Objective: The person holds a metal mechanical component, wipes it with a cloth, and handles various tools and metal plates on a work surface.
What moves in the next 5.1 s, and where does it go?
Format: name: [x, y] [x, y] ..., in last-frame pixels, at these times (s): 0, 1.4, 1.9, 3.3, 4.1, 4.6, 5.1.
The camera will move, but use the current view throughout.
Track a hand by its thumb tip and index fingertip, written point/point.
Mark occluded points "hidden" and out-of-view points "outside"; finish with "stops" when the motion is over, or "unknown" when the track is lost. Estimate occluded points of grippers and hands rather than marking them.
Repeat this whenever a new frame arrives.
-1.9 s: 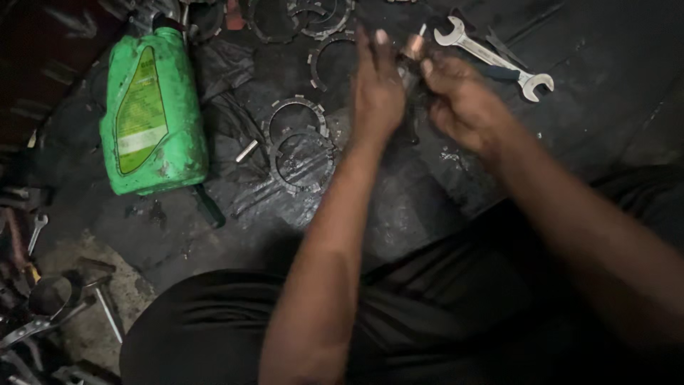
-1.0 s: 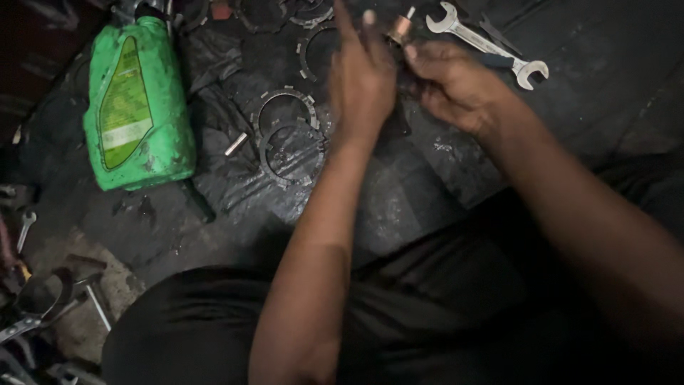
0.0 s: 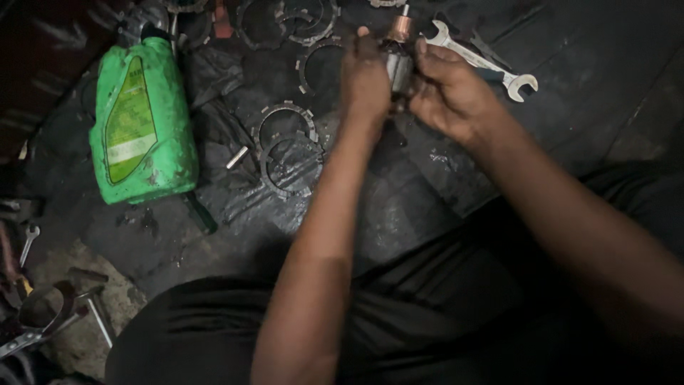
motor armature with copper end: [397, 66] [391, 47] [396, 57] [398, 58] stops
left hand: [363, 18]/[370, 20] [406, 63]/outside [411, 71]/[372, 22] [411, 83]/[364, 30] [379, 58]/[413, 64] [422, 74]/[374, 13] [391, 60]/[406, 64]
right hand: [423, 49]/[403, 52] [410, 44]/[399, 73] [417, 38]/[403, 60] [422, 43]/[408, 67] [431, 27]/[397, 43] [429, 38]/[413, 51] [428, 37]/[409, 51]

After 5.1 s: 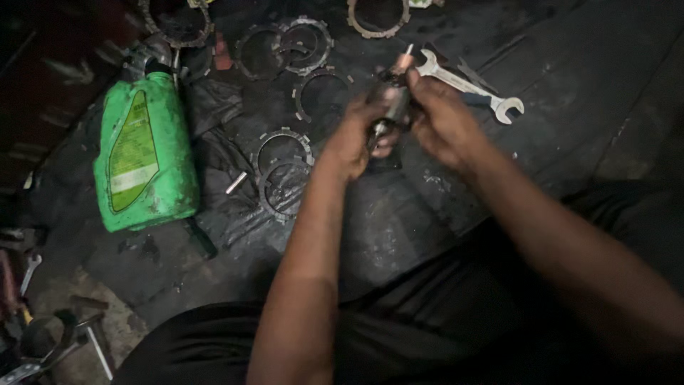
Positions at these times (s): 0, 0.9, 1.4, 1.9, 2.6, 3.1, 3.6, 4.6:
motor armature with copper end: [393, 98] [396, 91] [416, 90] [424, 94] [461, 93] [406, 89] [404, 88] [424, 78]
left hand: [383, 99]/[397, 101] [413, 100]/[379, 75] [432, 111]/[423, 111] [434, 123]/[446, 121] [447, 100]/[462, 113] [425, 107]/[393, 94] [424, 105]/[415, 94] [418, 65]/[417, 69]
right hand: [416, 78]/[399, 90] [412, 74]/[397, 80] [448, 77]/[399, 68] [461, 62]/[433, 73] [500, 44]/[432, 58] [425, 60]/[406, 71] [444, 44]/[417, 54] [457, 35]/[426, 41]

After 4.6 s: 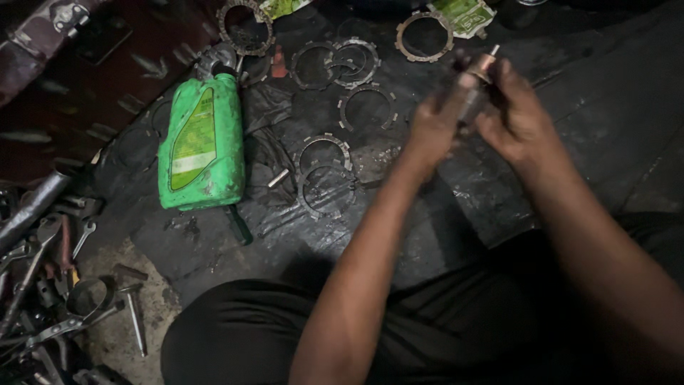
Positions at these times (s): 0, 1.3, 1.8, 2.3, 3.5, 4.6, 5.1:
motor armature with copper end: [469, 96] [476, 101] [472, 79] [470, 88] [410, 136] [399, 129] [403, 130]
left hand: [465, 84]/[462, 89] [454, 157]/[453, 125] [435, 122]/[423, 80] [428, 127]/[419, 88] [396, 146]/[375, 137] [401, 152]/[397, 129] [408, 149]/[397, 124]
right hand: [506, 61]/[475, 64] [479, 85]/[453, 82] [477, 72]/[463, 71] [493, 61]/[467, 77] [479, 80]/[473, 89] [422, 127]/[431, 136] [422, 127]/[432, 141]

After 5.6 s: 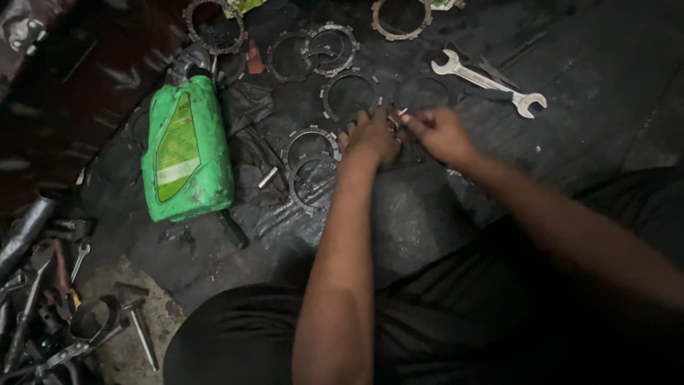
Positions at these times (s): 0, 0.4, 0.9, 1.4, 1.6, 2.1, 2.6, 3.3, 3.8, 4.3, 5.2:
motor armature with copper end: [391, 125] [388, 123] [384, 125] [385, 121] [385, 119] [372, 107] [267, 117] stops
large silver open-end wrench: [488, 83] [488, 83] [488, 83] [488, 83] [488, 83] [485, 84] [473, 97] [468, 100] [470, 101] [476, 99] [464, 115]
thin dark metal ring plate: [425, 98] [425, 98] [425, 98] [425, 98] [425, 98] [425, 98] hidden hidden hidden [385, 148] [384, 124]
left hand: [400, 141]/[381, 104] [402, 136]/[361, 99] [396, 138]/[374, 121] [393, 140]/[373, 106] [394, 138]/[373, 106] [382, 121]/[356, 97] [435, 157]/[429, 135] [431, 162]/[436, 136] [379, 97]/[367, 91] [390, 163]/[358, 111] [416, 147]/[368, 92]
right hand: [407, 116]/[410, 124] [449, 86]/[454, 94] [431, 80]/[441, 91] [460, 89]/[473, 90] [472, 116]/[488, 107] [485, 102]/[502, 75] [468, 101]/[493, 91] [473, 108]/[484, 95] [465, 110]/[484, 86] [467, 108]/[482, 94] [455, 119]/[469, 106]

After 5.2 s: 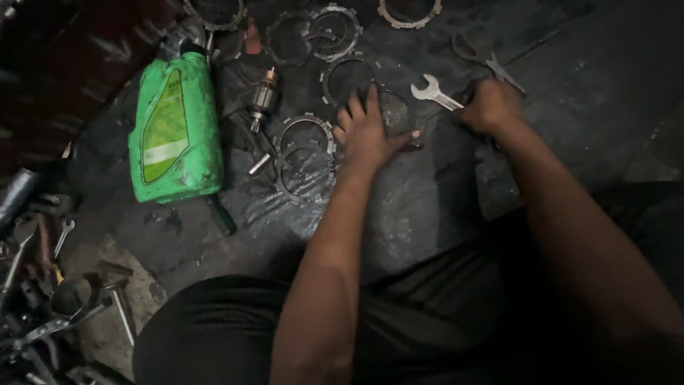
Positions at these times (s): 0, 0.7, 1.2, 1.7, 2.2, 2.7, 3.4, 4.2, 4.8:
large silver open-end wrench: [467, 111] [461, 97] [482, 59] [462, 143] [463, 127] [458, 139] [450, 141] [472, 139] [461, 146]
thin dark metal ring plate: [385, 114] [383, 116] [384, 121] [379, 120] [383, 129] [378, 123] stops
left hand: [416, 140]/[370, 80] [408, 138]/[361, 87] [396, 159]/[367, 96] [392, 160]/[358, 96] [397, 161]/[360, 95] [399, 158]/[359, 92] [402, 158]/[361, 91] [401, 155]/[358, 92] [399, 150]/[359, 92]
right hand: [458, 115]/[473, 102] [442, 94]/[446, 88] [452, 49]/[462, 40] [447, 143]/[450, 133] [442, 116]/[447, 109] [431, 127]/[437, 123] [433, 127]/[440, 131] [437, 136]/[447, 129] [427, 134]/[439, 136]

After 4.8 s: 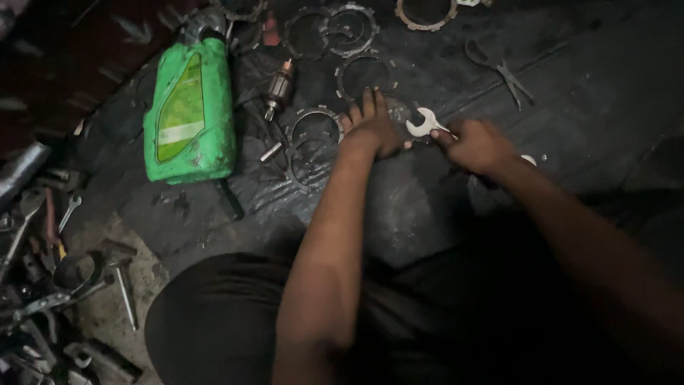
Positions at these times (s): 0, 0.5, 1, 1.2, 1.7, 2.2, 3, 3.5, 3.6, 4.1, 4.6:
large silver open-end wrench: [468, 142] [464, 107] [471, 104] [478, 87] [479, 81] [474, 132] [465, 128] [471, 106] [470, 111] [470, 122] [458, 147]
right hand: [435, 131]/[446, 134] [442, 104]/[450, 108] [456, 96]/[462, 106] [459, 90]/[461, 91] [459, 82]/[460, 87] [443, 120]/[456, 127] [442, 120]/[448, 120] [454, 106]/[461, 102] [453, 111]/[459, 108] [451, 111]/[456, 121] [440, 131]/[451, 136]

